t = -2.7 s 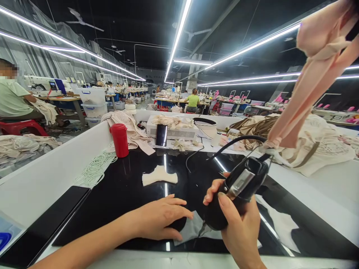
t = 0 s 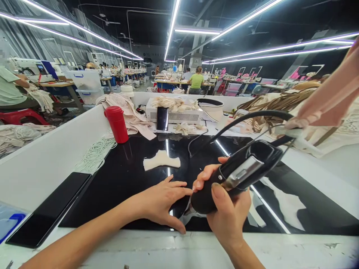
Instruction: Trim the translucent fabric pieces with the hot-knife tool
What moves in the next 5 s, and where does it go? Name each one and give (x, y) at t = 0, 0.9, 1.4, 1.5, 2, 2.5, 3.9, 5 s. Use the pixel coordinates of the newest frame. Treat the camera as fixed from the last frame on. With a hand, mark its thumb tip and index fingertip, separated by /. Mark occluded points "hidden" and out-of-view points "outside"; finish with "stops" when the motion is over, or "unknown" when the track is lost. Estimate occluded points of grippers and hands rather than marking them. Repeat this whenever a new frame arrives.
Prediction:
black hot-knife tool: (236, 174) (238, 172) (237, 165) (239, 166) (241, 166) (248, 168) (240, 173) (263, 168)
translucent fabric piece: (191, 211) (195, 204) (192, 201) (192, 200) (191, 200) (185, 202) (183, 204) (194, 195)
left hand: (189, 239)/(200, 194) (187, 230)/(187, 214) (179, 207)/(178, 207) (178, 201)/(177, 202) (174, 193)/(179, 194) (186, 220)/(194, 200) (189, 234)/(198, 204) (184, 216)/(189, 203)
right hand: (209, 179)/(220, 161) (218, 171)/(230, 153) (214, 164)/(220, 158) (215, 164)/(222, 160) (219, 166)/(230, 156) (222, 168)/(234, 161) (214, 175)/(227, 163) (236, 168)/(248, 160)

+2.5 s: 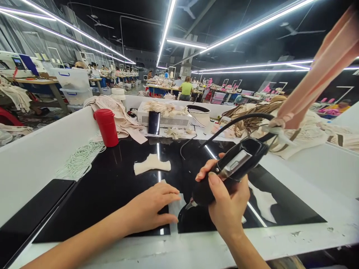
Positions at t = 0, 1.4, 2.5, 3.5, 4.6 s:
black hot-knife tool: (230, 170) (221, 175) (240, 171) (225, 170) (221, 174)
translucent fabric piece: (176, 205) (174, 208) (184, 198) (186, 200) (180, 202)
left hand: (177, 223)/(184, 203) (179, 238)/(188, 207) (175, 220)/(179, 207) (179, 229)/(185, 213) (176, 231)/(186, 212)
right hand: (209, 170)/(219, 163) (202, 177)/(213, 165) (221, 170)/(231, 163) (206, 171)/(217, 162) (203, 174)/(214, 162)

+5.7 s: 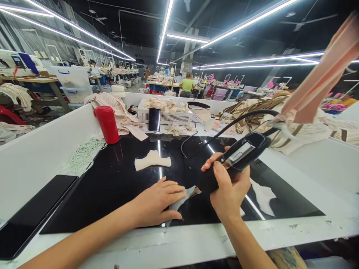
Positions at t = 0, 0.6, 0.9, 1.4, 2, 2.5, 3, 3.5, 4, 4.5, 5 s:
black hot-knife tool: (234, 161) (238, 158) (239, 157) (237, 158) (233, 145) stops
translucent fabric piece: (182, 197) (182, 198) (182, 199) (178, 199) (175, 200) (165, 188) (159, 165) (154, 159) (154, 161) (156, 161) hidden
left hand: (182, 221)/(190, 197) (180, 219)/(189, 197) (180, 219)/(187, 197) (173, 195)/(178, 183) (170, 191)/(173, 192) (166, 174)/(166, 174) (157, 165)/(156, 156) (149, 154)/(151, 149) (152, 158)/(151, 154) (149, 155)/(153, 151) (180, 187)/(186, 189)
right hand: (214, 159)/(226, 152) (218, 157)/(228, 152) (221, 156)/(232, 152) (217, 156)/(226, 153) (189, 191)/(183, 183) (173, 177)/(174, 184) (166, 163)/(167, 168) (160, 152)/(158, 157) (160, 157)/(159, 160) unknown

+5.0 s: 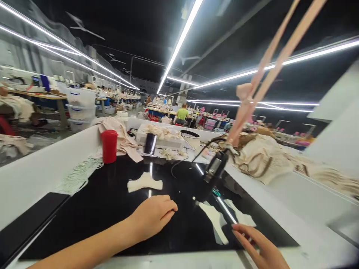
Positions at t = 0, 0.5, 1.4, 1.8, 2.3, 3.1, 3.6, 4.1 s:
translucent fabric piece: (216, 218) (216, 218) (219, 220) (238, 212) (203, 248) (183, 241) (174, 235) (164, 233)
left hand: (170, 212)/(176, 215) (206, 240)/(210, 242) (206, 232)/(208, 217) (208, 230)/(209, 220) (203, 221)/(201, 233) (184, 224)/(179, 225) (176, 221)/(171, 221) (166, 216)/(164, 216)
right hand: (238, 234)/(235, 232) (227, 238)/(220, 233) (231, 222)/(226, 228) (261, 221)/(249, 220) (248, 260)/(222, 250) (202, 243)/(197, 234) (197, 238)/(194, 242) (186, 246)/(184, 254)

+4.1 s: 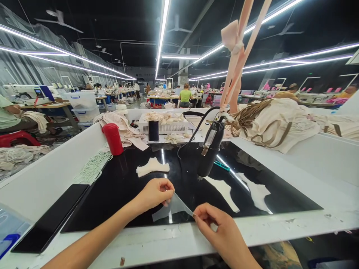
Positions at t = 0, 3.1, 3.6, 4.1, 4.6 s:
translucent fabric piece: (175, 207) (178, 192) stops
translucent fabric piece: hidden (263, 167) (261, 168) (193, 215) (195, 216)
right hand: (196, 215)/(195, 222) (283, 163)/(277, 162) (289, 163)/(278, 166) (205, 200)/(201, 207) (199, 207)/(196, 215)

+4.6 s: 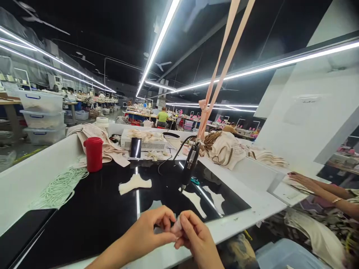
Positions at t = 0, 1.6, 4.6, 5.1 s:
translucent fabric piece: (176, 226) (176, 221) (169, 230) (169, 228)
right hand: (180, 216)/(176, 226) (188, 218)/(184, 226) unknown

